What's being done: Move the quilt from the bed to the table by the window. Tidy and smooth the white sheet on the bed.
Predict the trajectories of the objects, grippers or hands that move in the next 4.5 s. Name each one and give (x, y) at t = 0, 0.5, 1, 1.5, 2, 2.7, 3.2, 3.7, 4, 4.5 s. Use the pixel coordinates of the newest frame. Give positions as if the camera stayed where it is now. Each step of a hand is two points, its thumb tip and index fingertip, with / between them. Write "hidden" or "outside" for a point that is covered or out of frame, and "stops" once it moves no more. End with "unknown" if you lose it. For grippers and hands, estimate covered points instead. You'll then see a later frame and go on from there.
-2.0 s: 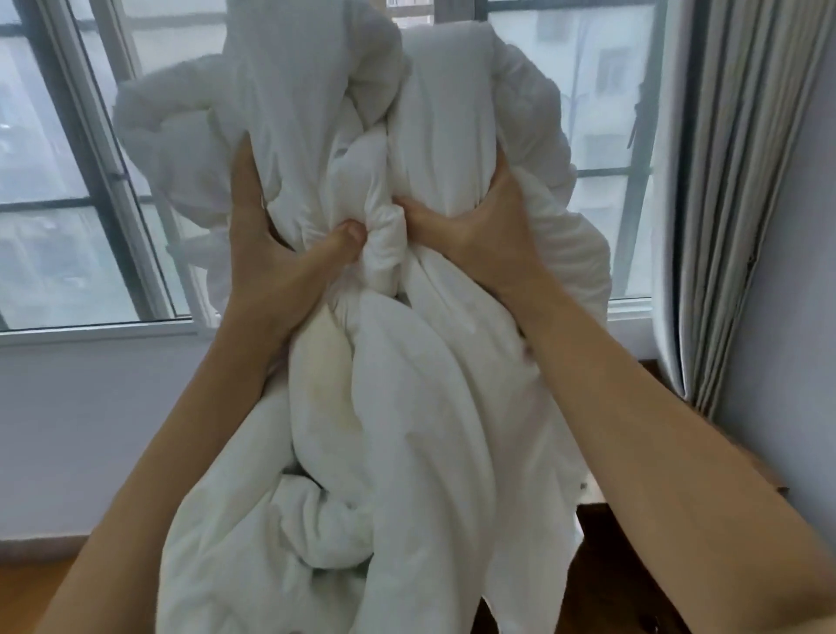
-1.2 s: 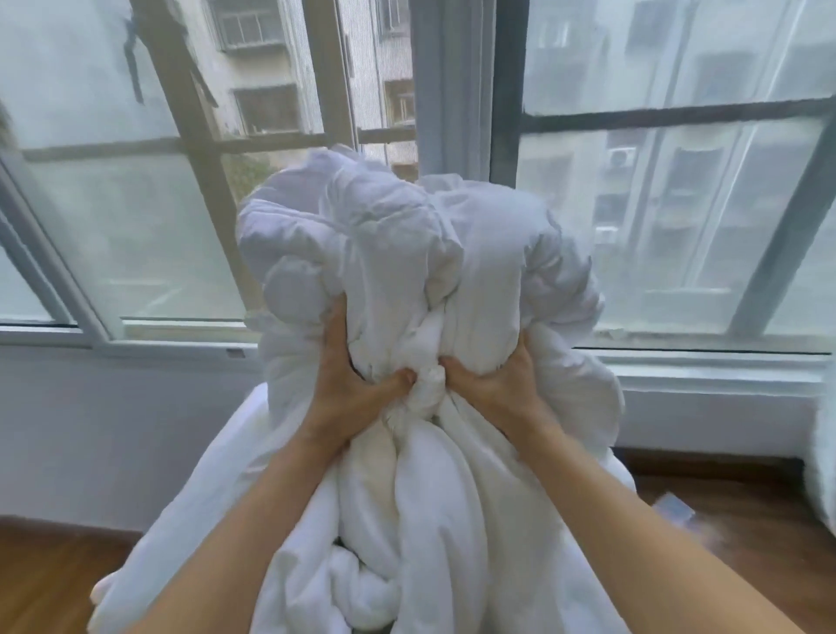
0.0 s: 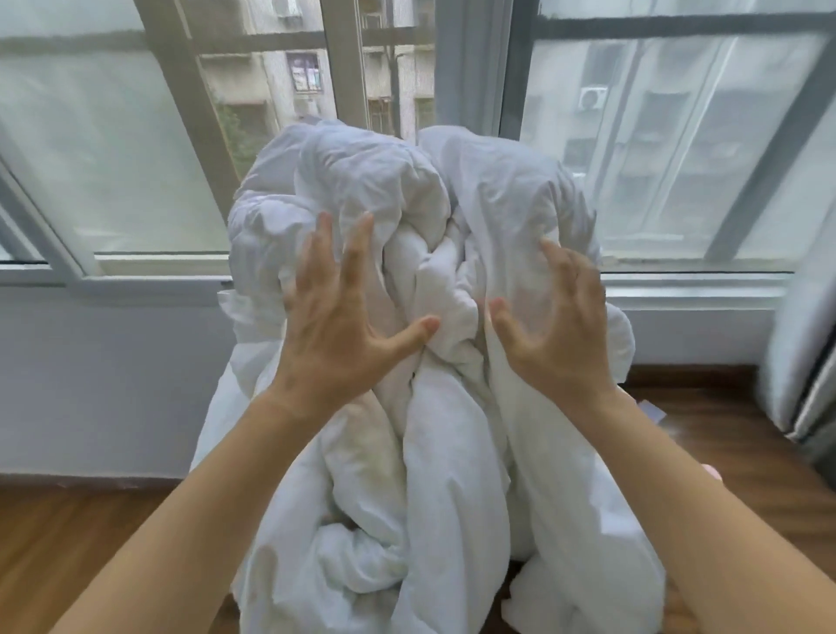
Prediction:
white quilt: (425, 366) (422, 372) (484, 409) (538, 442) (538, 442) (538, 442) hidden hidden hidden hidden
left hand: (439, 319)/(364, 211) (485, 410)/(476, 318) (489, 372)/(484, 312) (371, 589)/(346, 517) outside unknown
right hand: (497, 300)/(547, 243) (521, 392)/(543, 344) (510, 410)/(520, 350) (457, 548)/(446, 475) outside outside outside outside outside outside

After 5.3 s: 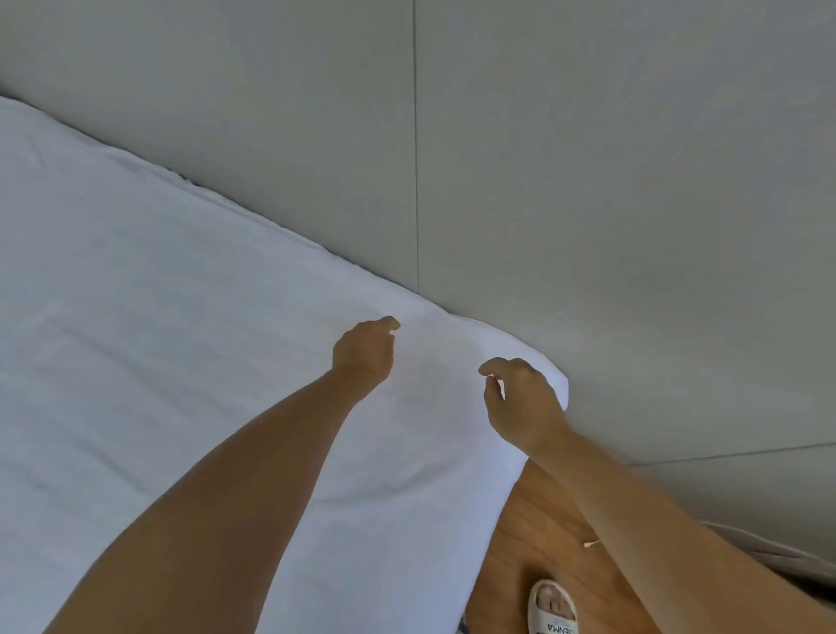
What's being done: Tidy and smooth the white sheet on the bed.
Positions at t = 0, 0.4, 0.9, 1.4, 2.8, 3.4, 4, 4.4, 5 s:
white bed sheet: (170, 366) (269, 302) (243, 323) (224, 302) (197, 518) outside outside outside outside
left hand: (385, 335)/(394, 322) (363, 287)/(368, 287) (319, 287)/(304, 276) (341, 264)/(307, 251) (464, 422)/(462, 402) (298, 555)/(274, 529) outside outside outside
right hand: (493, 383)/(480, 372) (417, 357)/(409, 326) (413, 344)/(417, 317) (381, 335)/(391, 295) (476, 358)/(472, 355) (364, 453)/(345, 421) outside outside outside

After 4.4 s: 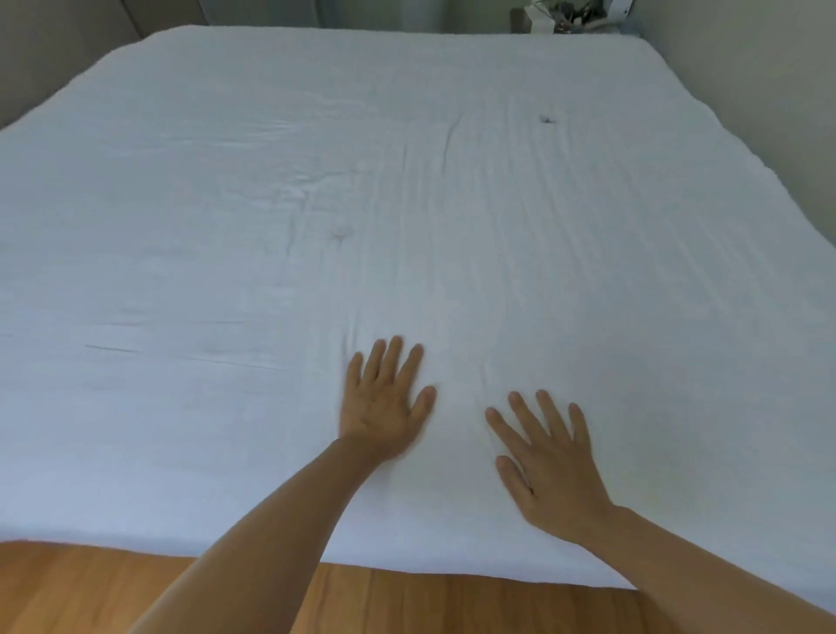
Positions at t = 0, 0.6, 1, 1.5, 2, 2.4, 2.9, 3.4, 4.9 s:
white bed sheet: (392, 248) (272, 256) (179, 264) (94, 243) (40, 241) (7, 248) outside outside outside
left hand: (430, 388)/(417, 346) (214, 402)/(182, 373) (130, 400)/(108, 366) (18, 398)/(31, 357) outside outside outside outside outside
right hand: (508, 458)/(499, 417) (282, 453)/(270, 414) (168, 387)/(188, 349) (49, 374)/(58, 340) outside/(36, 372) outside outside outside outside

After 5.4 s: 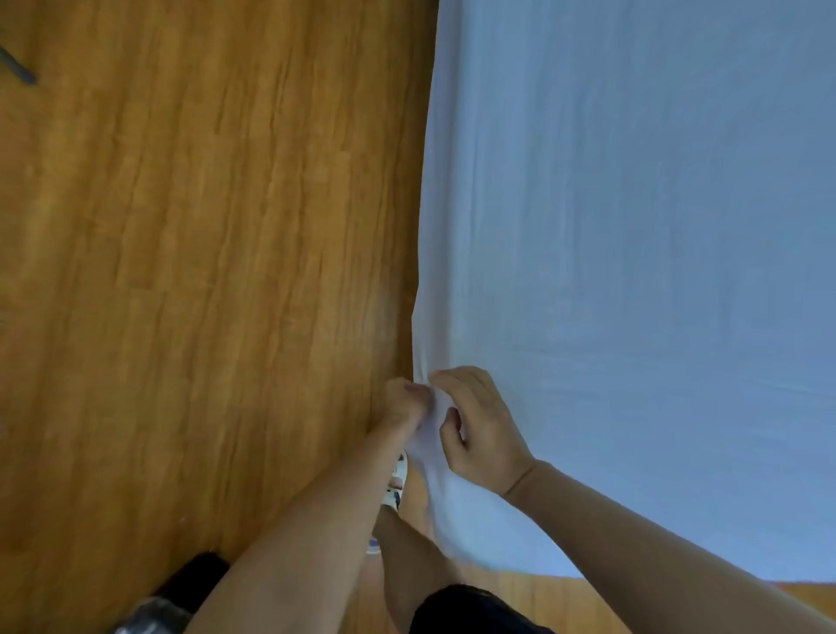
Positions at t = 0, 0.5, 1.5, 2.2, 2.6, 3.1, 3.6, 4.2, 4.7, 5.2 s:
white bed sheet: (640, 275) (644, 184) outside outside outside outside outside outside outside outside
left hand: (424, 393)/(431, 404) (461, 192)/(469, 199) (448, 79)/(459, 78) outside outside outside outside outside outside outside
right hand: (457, 412)/(439, 377) (456, 267)/(491, 218) (441, 29)/(447, 27) outside outside outside outside outside outside outside

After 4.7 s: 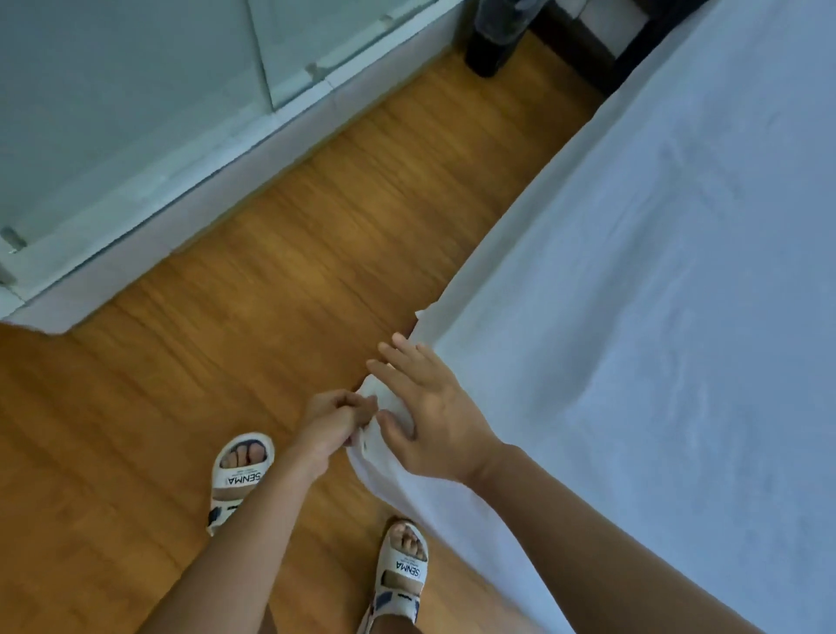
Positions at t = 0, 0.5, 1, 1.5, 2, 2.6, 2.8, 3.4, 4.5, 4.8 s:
white bed sheet: (666, 327) (696, 325) (746, 308) outside outside outside outside outside outside outside
left hand: (373, 401)/(367, 416) (448, 333)/(446, 335) (451, 294)/(455, 300) (726, 210)/(749, 202) (703, 72)/(697, 62) (782, 83)/(808, 78) (778, 21)/(803, 12) outside outside outside
right hand: (385, 405)/(378, 356) (480, 305)/(515, 270) (508, 283)/(531, 256) (551, 182)/(588, 150) (710, 109)/(747, 109) (804, 83)/(834, 89) (794, 15)/(822, 23) outside outside outside

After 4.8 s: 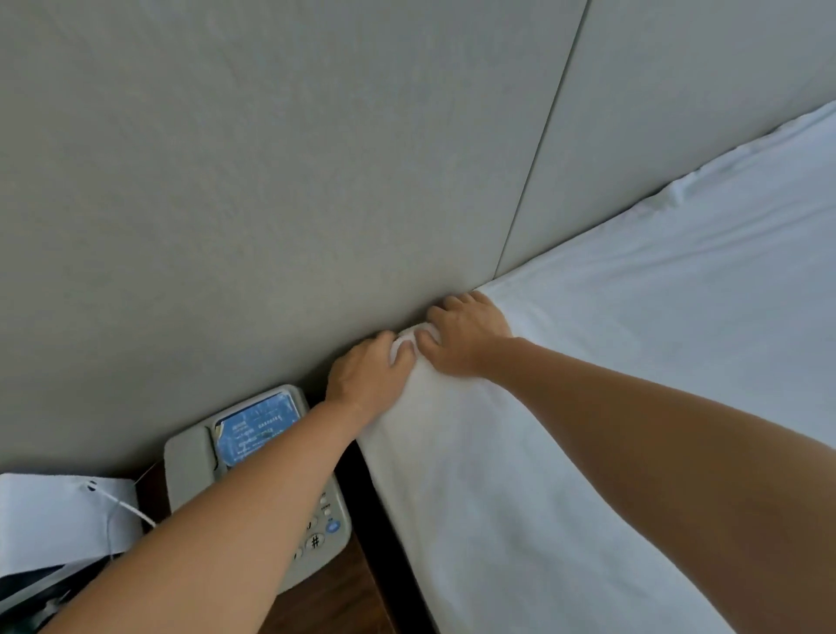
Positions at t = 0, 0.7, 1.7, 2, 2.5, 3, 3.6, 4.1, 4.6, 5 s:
white bed sheet: (666, 327) (674, 367) outside outside outside outside outside outside stops
left hand: (404, 341)/(394, 355) (396, 347)/(387, 367) (545, 483)/(533, 417) outside/(760, 607) outside outside outside unknown
right hand: (418, 330)/(433, 328) (419, 353)/(432, 325) outside outside outside outside unknown

